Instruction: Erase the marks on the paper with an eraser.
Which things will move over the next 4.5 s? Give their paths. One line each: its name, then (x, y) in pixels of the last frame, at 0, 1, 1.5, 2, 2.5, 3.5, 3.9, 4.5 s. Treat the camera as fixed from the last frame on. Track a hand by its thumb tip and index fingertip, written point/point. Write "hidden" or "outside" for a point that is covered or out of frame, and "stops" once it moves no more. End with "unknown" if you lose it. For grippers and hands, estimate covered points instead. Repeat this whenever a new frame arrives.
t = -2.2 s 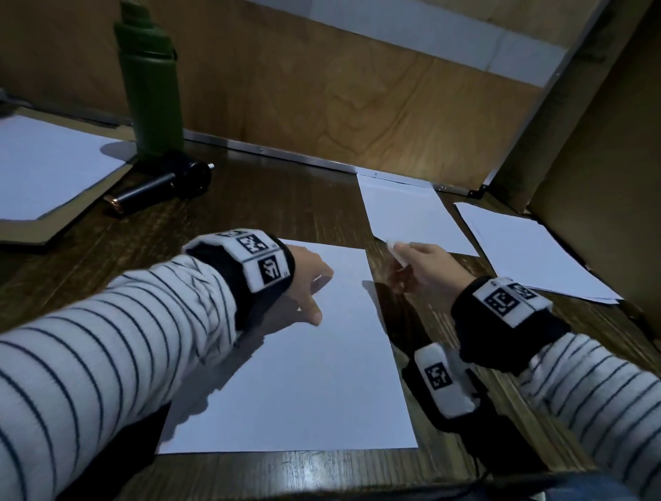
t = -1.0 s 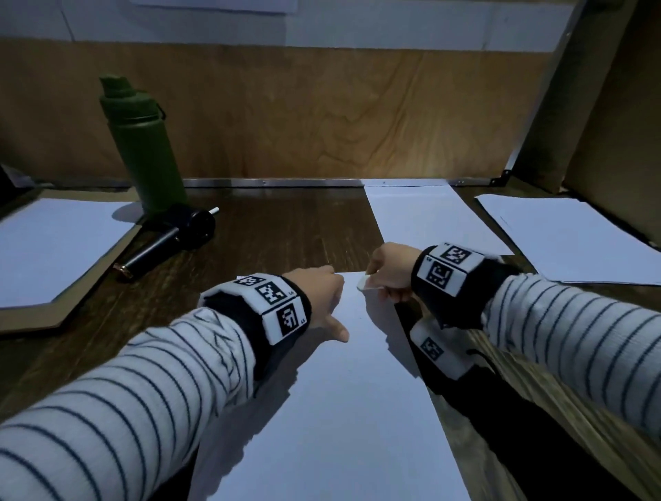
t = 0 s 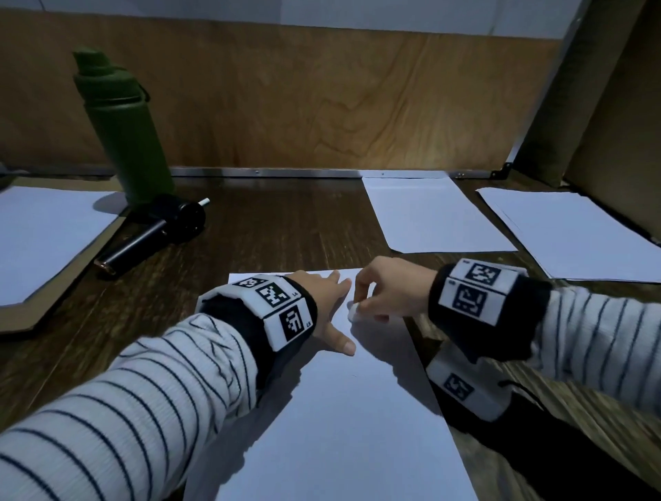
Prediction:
white eraser: (354, 312) (368, 272) (346, 283) (379, 299) (372, 303) (363, 275) (368, 278) (380, 307)
left hand: (358, 349)/(354, 283) (355, 353)/(343, 276) (355, 335)/(327, 280) (349, 346)/(325, 269) (352, 348)/(331, 271) (375, 334)/(340, 301) (375, 333)/(341, 292) (377, 332)/(355, 268)
right hand: (350, 312)/(359, 313) (368, 265)/(369, 268) (347, 279)/(333, 283) (371, 297)/(361, 309) (361, 294)/(345, 303) (365, 272)/(353, 279) (372, 271)/(359, 279) (377, 305)/(370, 314)

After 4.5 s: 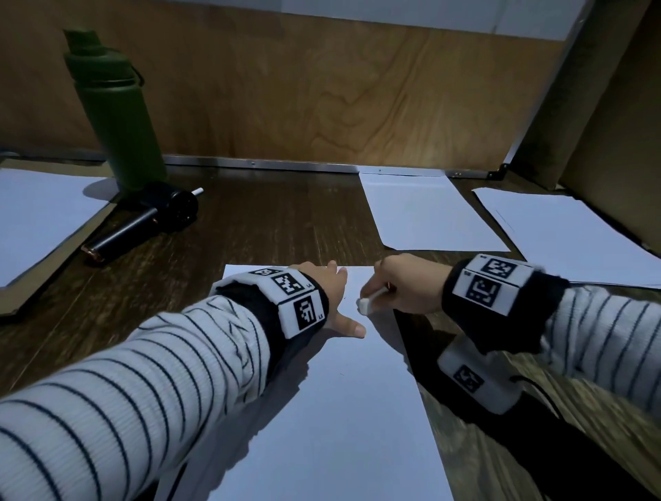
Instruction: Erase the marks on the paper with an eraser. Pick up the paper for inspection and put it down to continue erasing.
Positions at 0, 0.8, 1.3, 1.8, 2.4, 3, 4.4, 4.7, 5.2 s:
white eraser: (371, 303) (371, 295) (377, 300) (373, 289) (372, 280) (369, 296) (363, 305) (369, 306) (423, 284)
left hand: (367, 327)/(347, 263) (366, 329)/(349, 263) (366, 330)/(350, 264) (365, 329)/(351, 265) (366, 330)/(357, 267) (365, 335)/(357, 267) (363, 334)/(353, 268) (363, 336)/(353, 269) (249, 281)/(225, 277)
right hand: (367, 301)/(360, 309) (373, 289)/(361, 298) (378, 294)/(362, 304) (374, 282)/(356, 289) (366, 276)/(369, 290) (366, 291)/(382, 304) (363, 299)/(379, 309) (365, 304)/(386, 320) (386, 302)/(399, 308)

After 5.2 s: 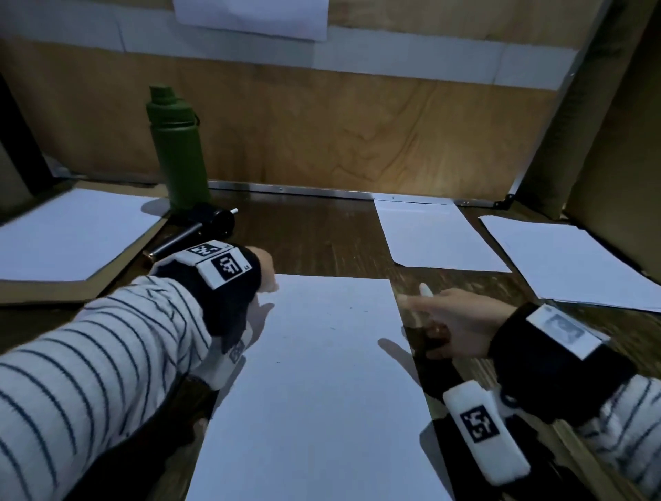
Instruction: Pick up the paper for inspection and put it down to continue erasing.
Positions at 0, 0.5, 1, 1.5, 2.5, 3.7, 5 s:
white eraser: (426, 291) (381, 281) (340, 201) (291, 169) (318, 201) (382, 307) (358, 290)
white paper sheet with faint marks: (325, 382) (306, 364) (243, 256) (168, 200) (202, 209) (342, 377) (352, 381)
left hand: (278, 284)/(257, 281) (253, 320)/(244, 335) (163, 199)/(151, 190) (56, 159)/(54, 137) (124, 189)/(132, 172) (271, 348)/(260, 291) (343, 334)/(341, 279)
right hand: (393, 305)/(404, 314) (369, 311)/(371, 300) (311, 231)/(317, 217) (266, 175)/(272, 181) (292, 210)/(299, 216) (376, 320)/(385, 313) (362, 287)/(374, 303)

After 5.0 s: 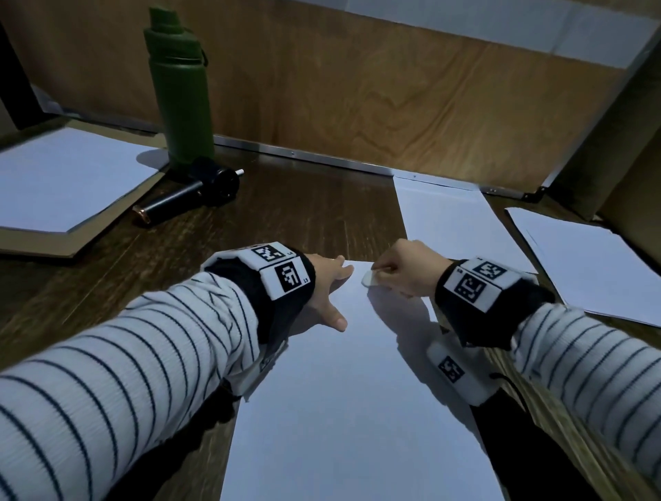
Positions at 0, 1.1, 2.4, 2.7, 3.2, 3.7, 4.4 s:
white eraser: (371, 278) (373, 271) (373, 275) (365, 287) (373, 279) (367, 286) (361, 297)
left hand: (349, 325)/(352, 262) (347, 331)/(351, 264) (357, 326)/(354, 267) (356, 331)/(355, 266) (356, 336)/(354, 265) stops
right hand: (376, 274)/(387, 293) (368, 269)/(367, 285) (366, 272)/(370, 281) (361, 286)/(361, 290) (367, 279)/(365, 291) (363, 286)/(371, 305) (359, 296)/(383, 308)

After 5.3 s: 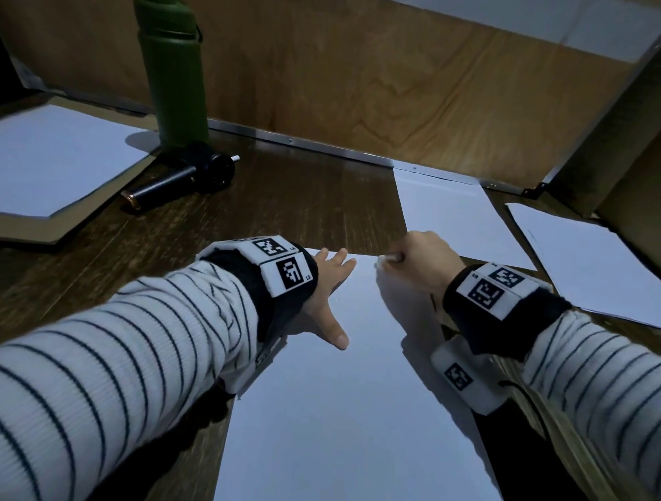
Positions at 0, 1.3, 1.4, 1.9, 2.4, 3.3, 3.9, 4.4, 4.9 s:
white eraser: (385, 260) (386, 292) (388, 296) (374, 268) (376, 277) (384, 301) (367, 263) (394, 299) (380, 290)
left hand: (346, 346)/(352, 256) (357, 324)/(359, 258) (357, 325)/(360, 259) (357, 329)/(363, 258) (356, 329)/(362, 257) (354, 328)/(359, 256) (354, 328)/(363, 254) (339, 291)/(352, 246) (288, 328)/(298, 251)
right hand: (385, 256)/(405, 271) (386, 292)/(388, 299) (385, 291)/(383, 301) (384, 267)/(370, 278) (380, 277)/(372, 285) (374, 303)/(369, 307) (361, 263)/(368, 269) (393, 298)/(398, 311) (377, 290)/(378, 300)

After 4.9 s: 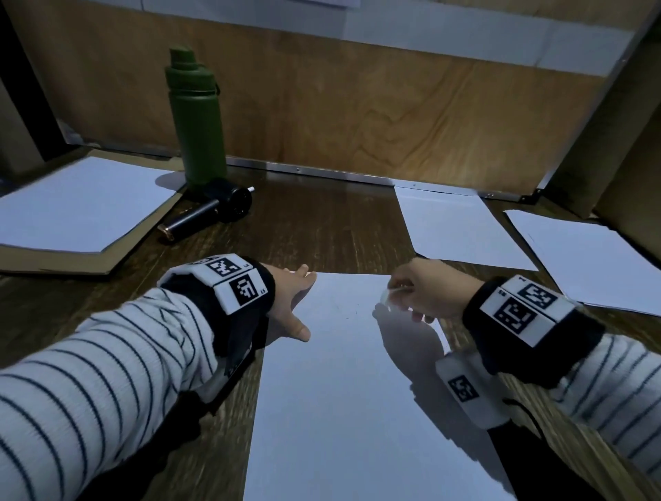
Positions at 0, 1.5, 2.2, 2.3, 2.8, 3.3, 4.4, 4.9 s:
white eraser: (389, 295) (315, 298) (320, 296) (310, 307) (331, 281) (323, 294) (333, 284) (308, 298)
left hand: (310, 336)/(313, 267) (310, 341)/(320, 270) (309, 340)/(315, 269) (309, 338)/(315, 269) (321, 347)/(316, 267) (318, 352)/(317, 271) (317, 346)/(310, 265) (321, 353)/(308, 266)
right hand: (387, 296)/(389, 305) (315, 297)/(321, 311) (318, 294)/(321, 305) (308, 308)/(316, 324) (327, 277)/(333, 287) (318, 293)/(321, 306) (327, 281)/(327, 291) (307, 294)/(308, 304)

